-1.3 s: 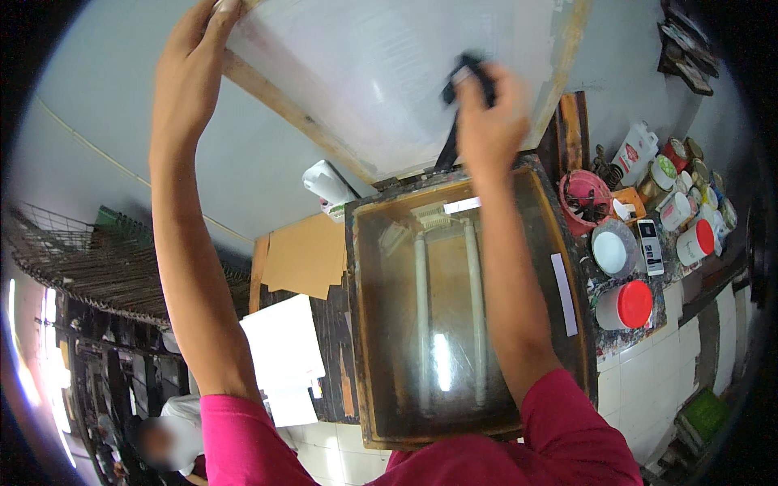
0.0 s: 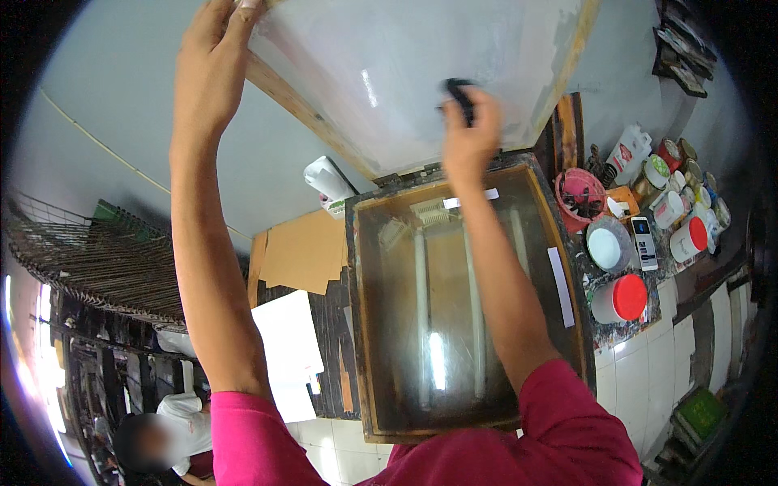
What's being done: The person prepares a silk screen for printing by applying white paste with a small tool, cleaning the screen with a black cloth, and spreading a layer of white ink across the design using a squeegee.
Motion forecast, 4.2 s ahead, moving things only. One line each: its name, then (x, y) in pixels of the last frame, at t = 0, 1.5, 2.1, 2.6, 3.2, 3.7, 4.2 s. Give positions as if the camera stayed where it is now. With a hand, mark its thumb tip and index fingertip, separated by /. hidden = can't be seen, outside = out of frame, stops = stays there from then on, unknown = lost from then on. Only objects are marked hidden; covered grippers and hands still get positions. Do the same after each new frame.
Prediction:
red wooden silk screen frame: (413, 67) (377, 163) (493, 253) (516, 225) (484, 228) (505, 214) (533, 241)
black cloth: (459, 100) (362, 287) (441, 368) (445, 381) stops
left hand: outside (235, 97)/(225, 47) (312, 325)/(217, 301) (315, 327)/(319, 333) (310, 310)/(320, 314) (291, 297)/(324, 304) (331, 365)/(346, 348)
right hand: (444, 113)/(451, 101) (372, 309)/(359, 291) (450, 398)/(430, 385) (451, 264)/(448, 240) (463, 306)/(457, 286) (593, 402)/(585, 393) (637, 393)/(642, 382)

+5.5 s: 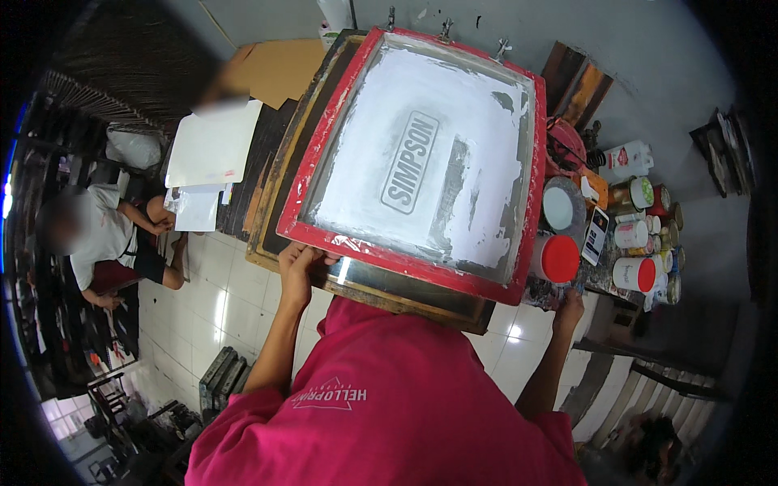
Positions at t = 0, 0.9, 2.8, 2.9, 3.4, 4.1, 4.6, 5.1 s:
small ink scraper: hidden hidden (596, 207) (596, 207) (586, 209) (563, 179) (565, 195) (564, 204)
left hand: (316, 247)/(327, 247) (340, 245)/(350, 241) (302, 244)/(314, 248) (302, 244)/(314, 248) (302, 244)/(314, 247) (305, 244)/(317, 249) (302, 244)/(312, 248) (301, 243)/(310, 252)
right hand: (570, 289)/(568, 289) (599, 289)/(607, 272) (596, 213)/(597, 201) (595, 212)/(596, 201) (583, 213)/(585, 204) (564, 186)/(568, 174) (561, 202)/(563, 194) (554, 211)/(552, 199)

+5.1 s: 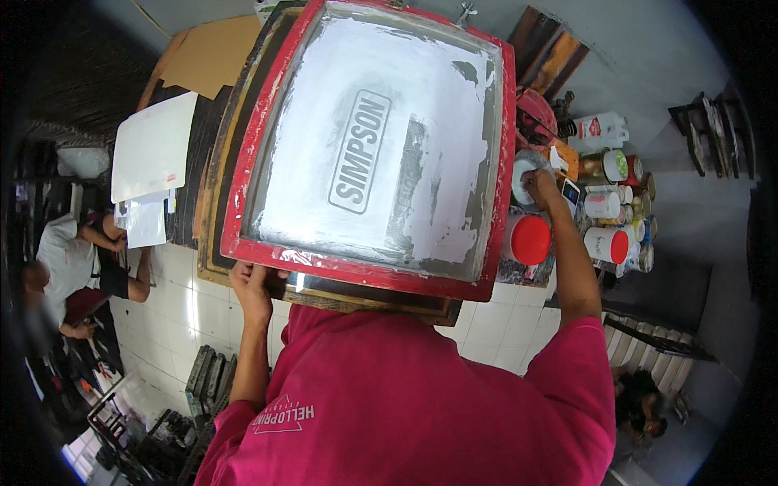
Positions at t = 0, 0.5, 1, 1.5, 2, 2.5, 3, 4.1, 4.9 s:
small ink scraper: (528, 177) (511, 170) (511, 168) (510, 169) (512, 171) (511, 169) (521, 172) (522, 169) (524, 177)
right hand: (518, 185)/(515, 172) (515, 182)/(510, 173) (511, 183)/(506, 170) (511, 185)/(507, 175) (511, 184)/(506, 175) (514, 184)/(511, 174) (523, 184)/(518, 174) (525, 169)/(522, 168) (528, 177)/(521, 173)

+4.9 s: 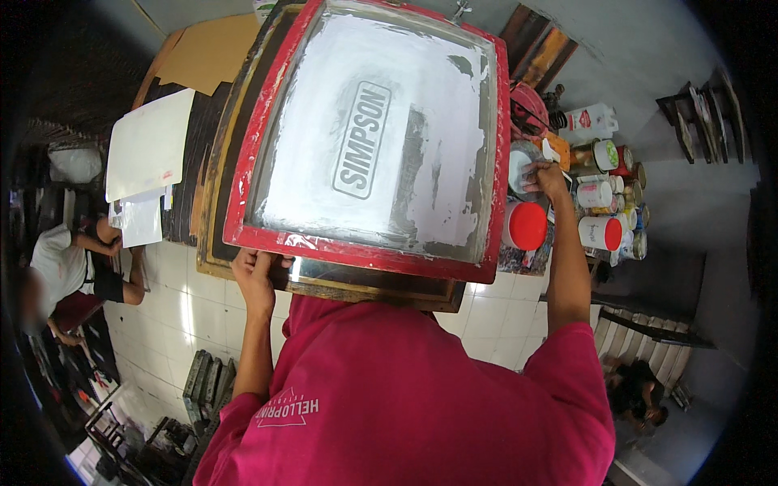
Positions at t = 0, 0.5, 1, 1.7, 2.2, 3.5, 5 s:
red wooden silk screen frame: (374, 136) (377, 138) (378, 136) (380, 137) (379, 139) (373, 133) (364, 122)
small ink scraper: (529, 175) (532, 176) (531, 174) (533, 177) (533, 171) (402, 74) (423, 98)
left hand: (267, 243)/(276, 247) (268, 244)/(280, 245) (268, 245)/(278, 246) (268, 243)/(280, 246) (266, 244)/(275, 248) (273, 249)/(281, 253) (284, 252)/(289, 262)
right hand: (533, 174)/(526, 170) (536, 173)/(530, 169) (534, 167)/(529, 169) (539, 172)/(529, 169) (538, 170)/(530, 168) (409, 77)/(408, 65) (411, 108)/(408, 102)

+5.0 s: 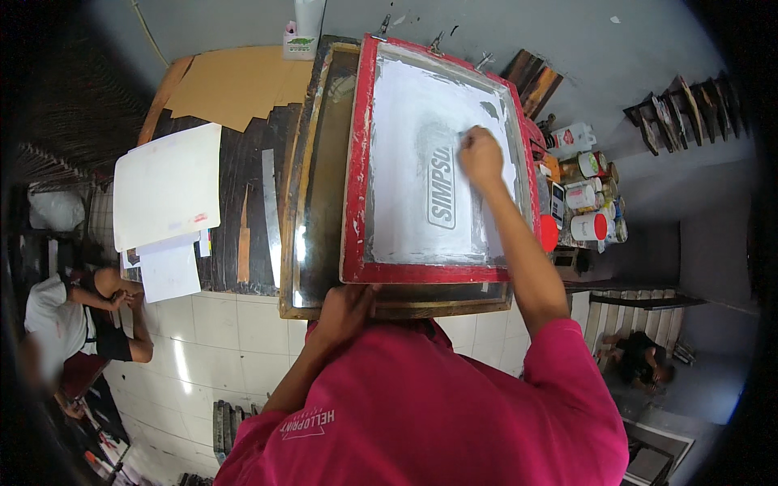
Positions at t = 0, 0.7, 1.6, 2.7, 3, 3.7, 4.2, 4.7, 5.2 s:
small ink scraper: (463, 139) (453, 172) (462, 220) (471, 206) (448, 194) (425, 152) (422, 105) (393, 186) (449, 228)
left hand: (377, 284)/(374, 294) (374, 282)/(372, 287) (372, 281)/(372, 290) (371, 281)/(372, 285) (370, 282)/(370, 286) (370, 285)/(371, 297) (367, 287)/(366, 305) (364, 287)/(362, 308) (363, 287)/(366, 301)
right hand: (454, 147)/(450, 142) (444, 180)/(442, 172) (456, 225)/(455, 221) (460, 213)/(456, 209) (452, 200)/(448, 197) (435, 156)/(427, 152) (422, 124)/(413, 122) (417, 188)/(406, 189) (458, 216)/(448, 218)

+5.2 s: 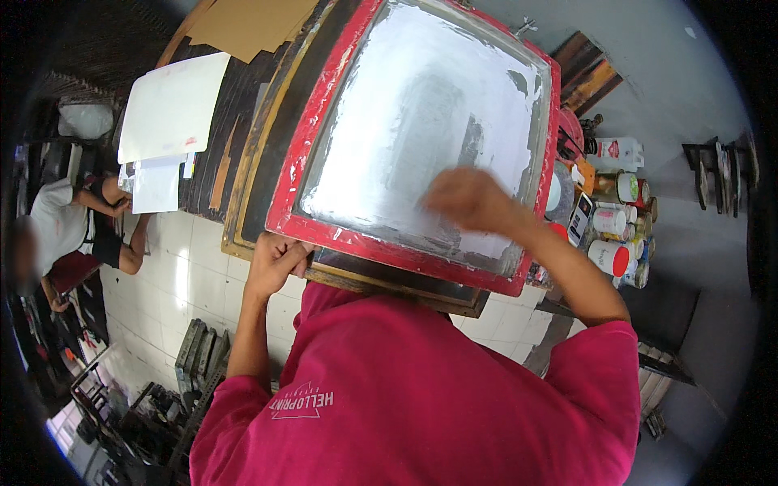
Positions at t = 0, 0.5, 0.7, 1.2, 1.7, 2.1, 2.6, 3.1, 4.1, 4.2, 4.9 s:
red wooden silk screen frame: (424, 134) (425, 134) (424, 128) (425, 126) (427, 129) (428, 127) (431, 138) (433, 142) (543, 107) (542, 103) (446, 135)
small ink scraper: (425, 203) (450, 134) (433, 196) (465, 91) (429, 71) (379, 171) (465, 220) (592, 247) hidden hidden hidden
left hand: (309, 241)/(309, 258) (309, 241)/(302, 264) (309, 242)/(302, 265) (308, 242)/(304, 265) (309, 241)/(303, 264) (309, 242)/(311, 260) (310, 241)/(315, 251) (297, 236)/(303, 245) (234, 68)/(319, 96) (238, 67)/(319, 100) (297, 236)/(317, 258)
right hand: (441, 192)/(427, 191) (458, 159)/(443, 148) (448, 181)/(437, 176) (470, 104)/(464, 97) (430, 87)/(422, 81) (398, 180)/(385, 174) (475, 230)/(468, 223) (590, 248)/(592, 243) (510, 225)/(520, 205) (485, 223)/(496, 198) (365, 223)/(369, 200)

